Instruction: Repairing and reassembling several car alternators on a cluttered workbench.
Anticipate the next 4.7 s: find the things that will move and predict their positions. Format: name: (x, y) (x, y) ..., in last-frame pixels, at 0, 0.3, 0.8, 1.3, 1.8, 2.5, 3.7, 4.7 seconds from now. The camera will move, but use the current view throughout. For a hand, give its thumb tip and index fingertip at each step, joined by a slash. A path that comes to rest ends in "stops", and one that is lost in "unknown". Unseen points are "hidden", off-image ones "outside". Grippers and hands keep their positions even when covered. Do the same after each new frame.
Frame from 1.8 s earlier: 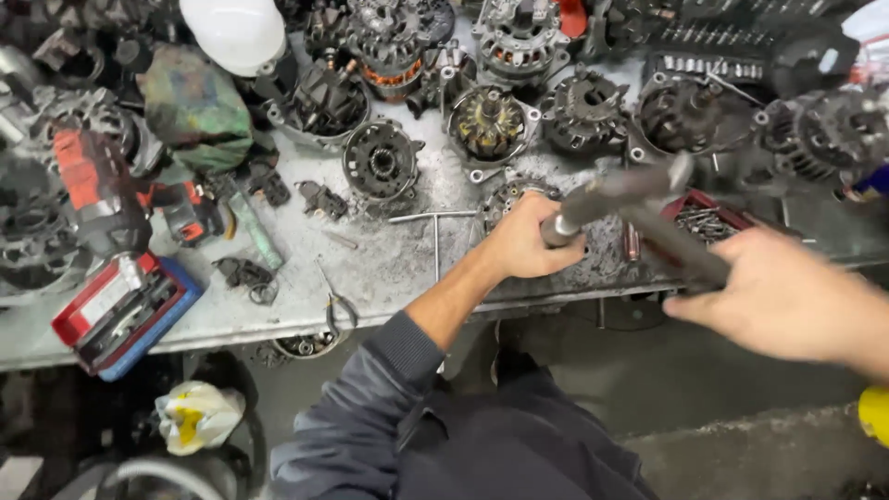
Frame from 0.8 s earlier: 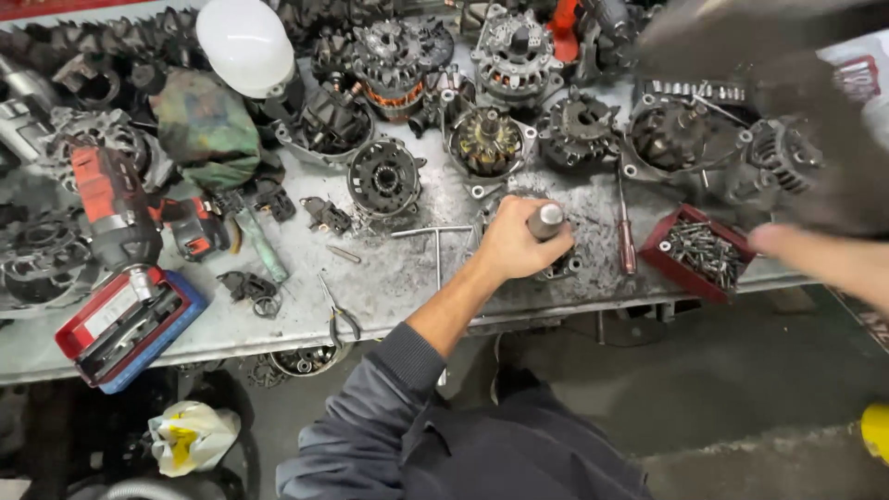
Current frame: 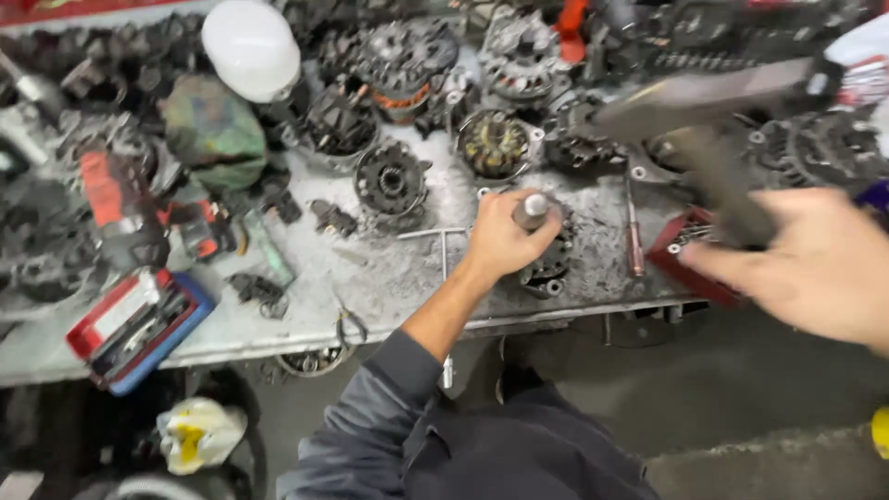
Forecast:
hammer: (708, 150) (652, 230) (608, 229) hidden hidden (678, 268) stops
steel hand impact driver: (532, 211) (545, 207) (549, 225) (548, 241) (553, 242) (541, 241) (543, 230) (559, 233)
left hand: (553, 217)/(555, 213) (545, 238)/(556, 196) (589, 258)/(561, 214) (562, 266)/(573, 234) (577, 260)/(573, 243) (567, 261)/(550, 254) (571, 257)/(570, 229) (589, 259)/(579, 238)
right hand: (697, 261)/(727, 272) (664, 267)/(687, 272) (623, 249)/(640, 221) (619, 267)/(574, 256) (551, 290)/(562, 213) (617, 258)/(567, 257) (587, 249)/(563, 236) (586, 244)/(561, 219)

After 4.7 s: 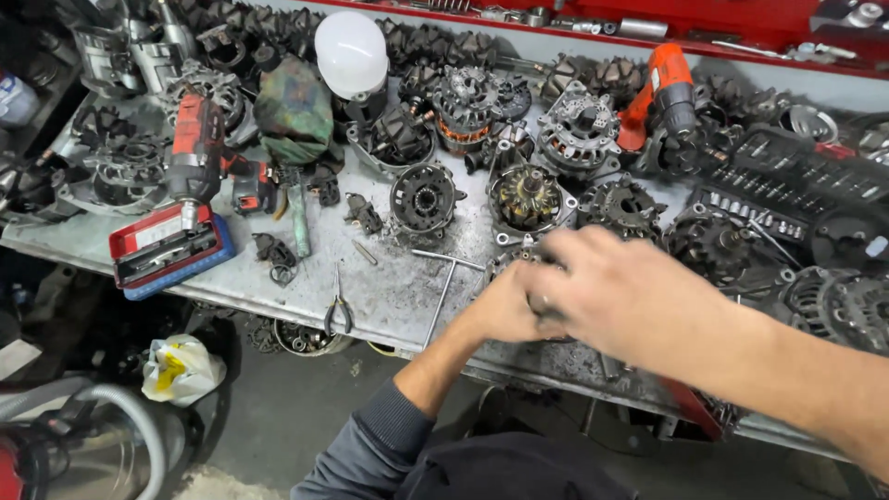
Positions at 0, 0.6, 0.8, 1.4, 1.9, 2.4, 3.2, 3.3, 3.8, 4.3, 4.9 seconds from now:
steel hand impact driver: (542, 296) (537, 293) (541, 296) (538, 291) (536, 288) (552, 304) (602, 310) (623, 311) (650, 330) (610, 307) (620, 305)
left hand: (568, 331)/(564, 308) (568, 321)/(557, 296) (563, 317)/(565, 303) (566, 322)/(567, 288) (558, 324)/(556, 291) (573, 331)/(583, 305) (515, 325)/(523, 316) (513, 331)/(526, 318) (521, 333)/(526, 309) (529, 326)/(533, 305) (260, 290)/(254, 285)
right hand: (557, 311)/(539, 281) (546, 298)/(566, 271) (590, 302)/(527, 262) (535, 305)/(570, 268) (567, 313)/(548, 302) (591, 333)/(538, 270) (642, 333)/(635, 306) (660, 341)/(664, 310) (670, 362)/(682, 360) (602, 337)/(626, 337) (619, 350)/(639, 349)

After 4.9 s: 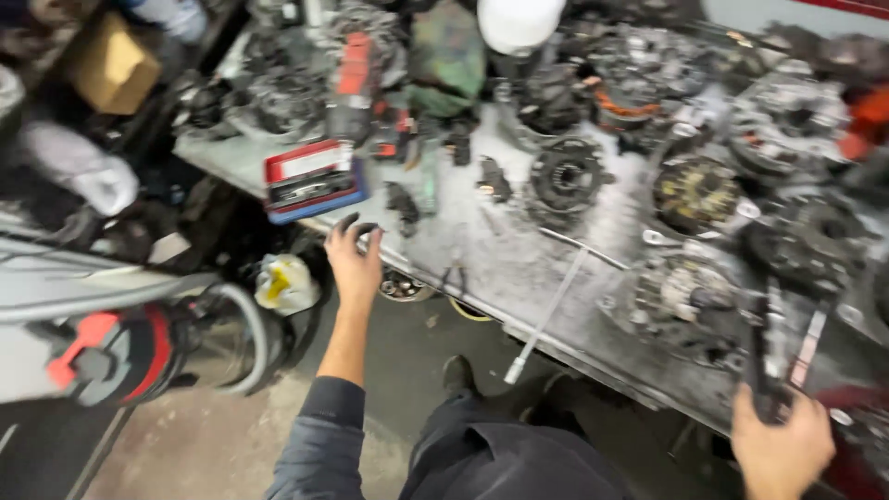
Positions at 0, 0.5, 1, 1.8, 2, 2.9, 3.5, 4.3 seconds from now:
steel hand impact driver: (771, 333) (771, 333) (771, 333) (759, 317) (857, 333) (377, 253) (327, 184) (291, 192)
left hand: (379, 235)/(375, 229) (570, 334)/(570, 316) (669, 358)/(673, 337) (649, 337)/(644, 319) (673, 355)/(667, 329) (347, 287)/(349, 280) (297, 195)/(302, 192) (537, 296)/(539, 280)
right hand: (748, 390)/(774, 396) (696, 412)/(675, 410) outside/(880, 457) (741, 334)/(760, 342) (815, 352)/(839, 370) (387, 254)/(395, 214) (518, 344)/(522, 332) (695, 370)/(725, 362)

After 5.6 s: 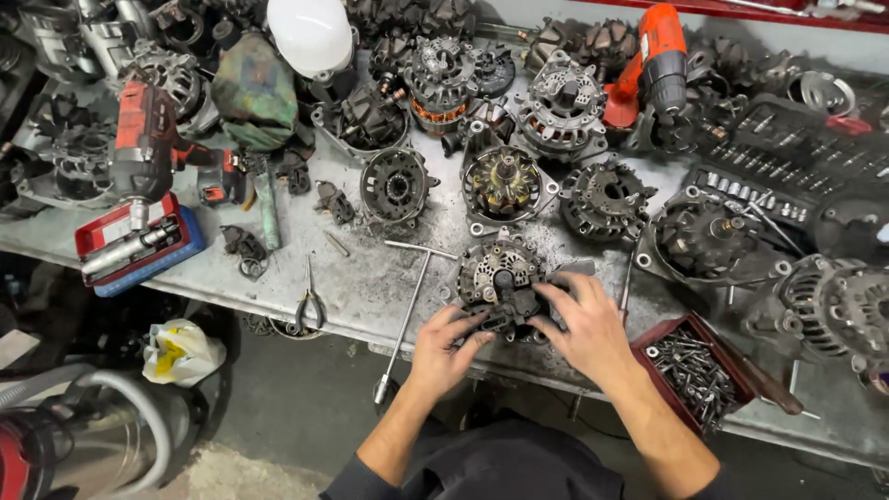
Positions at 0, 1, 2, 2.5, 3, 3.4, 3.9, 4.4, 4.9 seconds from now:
red-handled screwdriver: (626, 292) (626, 292) (612, 286) (678, 274) (623, 260) (615, 264) (587, 260) (588, 270) (589, 276)
left hand: (493, 334)/(488, 318) (514, 343)/(491, 305) (500, 333)/(467, 285) (586, 321)/(585, 265) (578, 301)/(582, 283) (569, 302)/(578, 285) (563, 305)/(553, 269) (575, 313)/(548, 279) (548, 322)/(552, 307)
right hand: (531, 317)/(534, 281) (508, 352)/(547, 290) (610, 317)/(619, 308) (656, 288)/(692, 232) (610, 280)/(624, 216) (609, 286)/(610, 225) (558, 256)/(616, 205) (540, 266)/(553, 266) (574, 292)/(573, 314)

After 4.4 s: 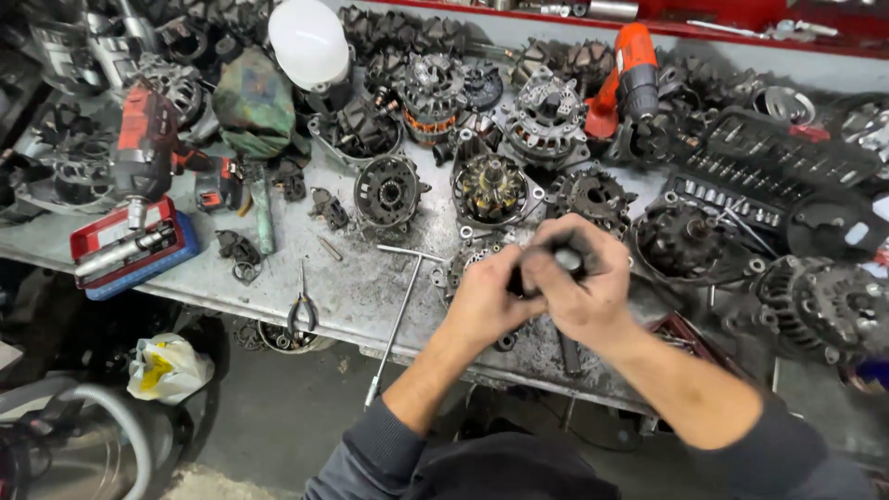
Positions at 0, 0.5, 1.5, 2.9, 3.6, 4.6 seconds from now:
red-handled screwdriver: (561, 261) (563, 265) (547, 250) (545, 276) (564, 268) (536, 273)
left hand: (555, 310)/(528, 277) (530, 319)/(533, 304) (527, 314)/(521, 291) (510, 320)/(531, 290) (523, 318)/(520, 307) (497, 318)/(501, 307)
right hand: (516, 256)/(528, 257) (546, 277)/(548, 302) (498, 263)/(515, 238) (548, 273)/(523, 231) (521, 268)/(513, 276) (493, 303)/(495, 281)

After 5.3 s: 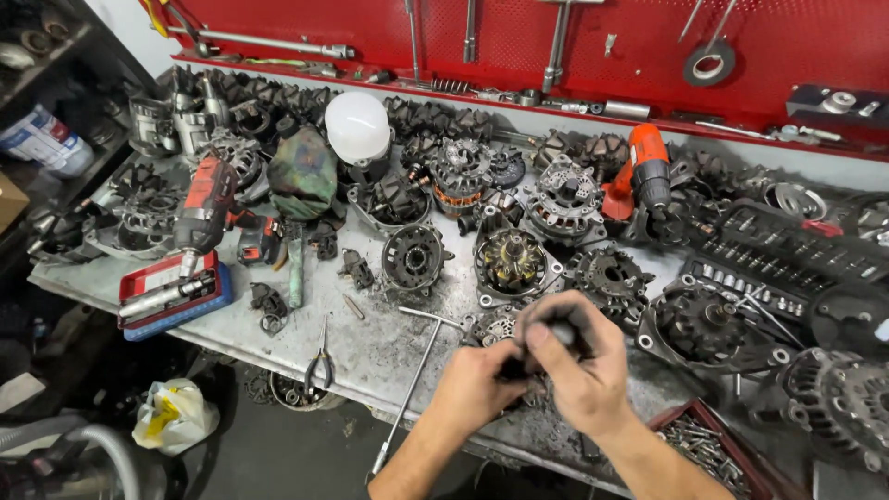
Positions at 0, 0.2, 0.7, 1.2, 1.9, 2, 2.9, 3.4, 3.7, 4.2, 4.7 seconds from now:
red-handled screwdriver: (553, 339) (551, 358) (537, 347) (542, 344) (594, 350) (619, 361) (558, 408) (555, 412) (556, 412) (553, 408) (552, 396)
left hand: (521, 387)/(520, 367) (509, 399)/(517, 388) (521, 392)/(519, 371) (531, 396)/(533, 362) (510, 400)/(513, 379) (512, 398)/(511, 387) (523, 400)/(517, 382) (507, 401)/(511, 383) (508, 403)/(506, 383) (512, 397)/(512, 383) (524, 403)/(518, 362)
right hand: (527, 338)/(527, 326) (522, 379)/(517, 369) (497, 364)/(512, 308) (529, 368)/(530, 311) (578, 371)/(607, 312) (607, 370)/(643, 319) (539, 412)/(542, 395) (536, 423)/(539, 406) (537, 423)/(539, 406) (537, 419)/(536, 405) (530, 399)/(533, 381)

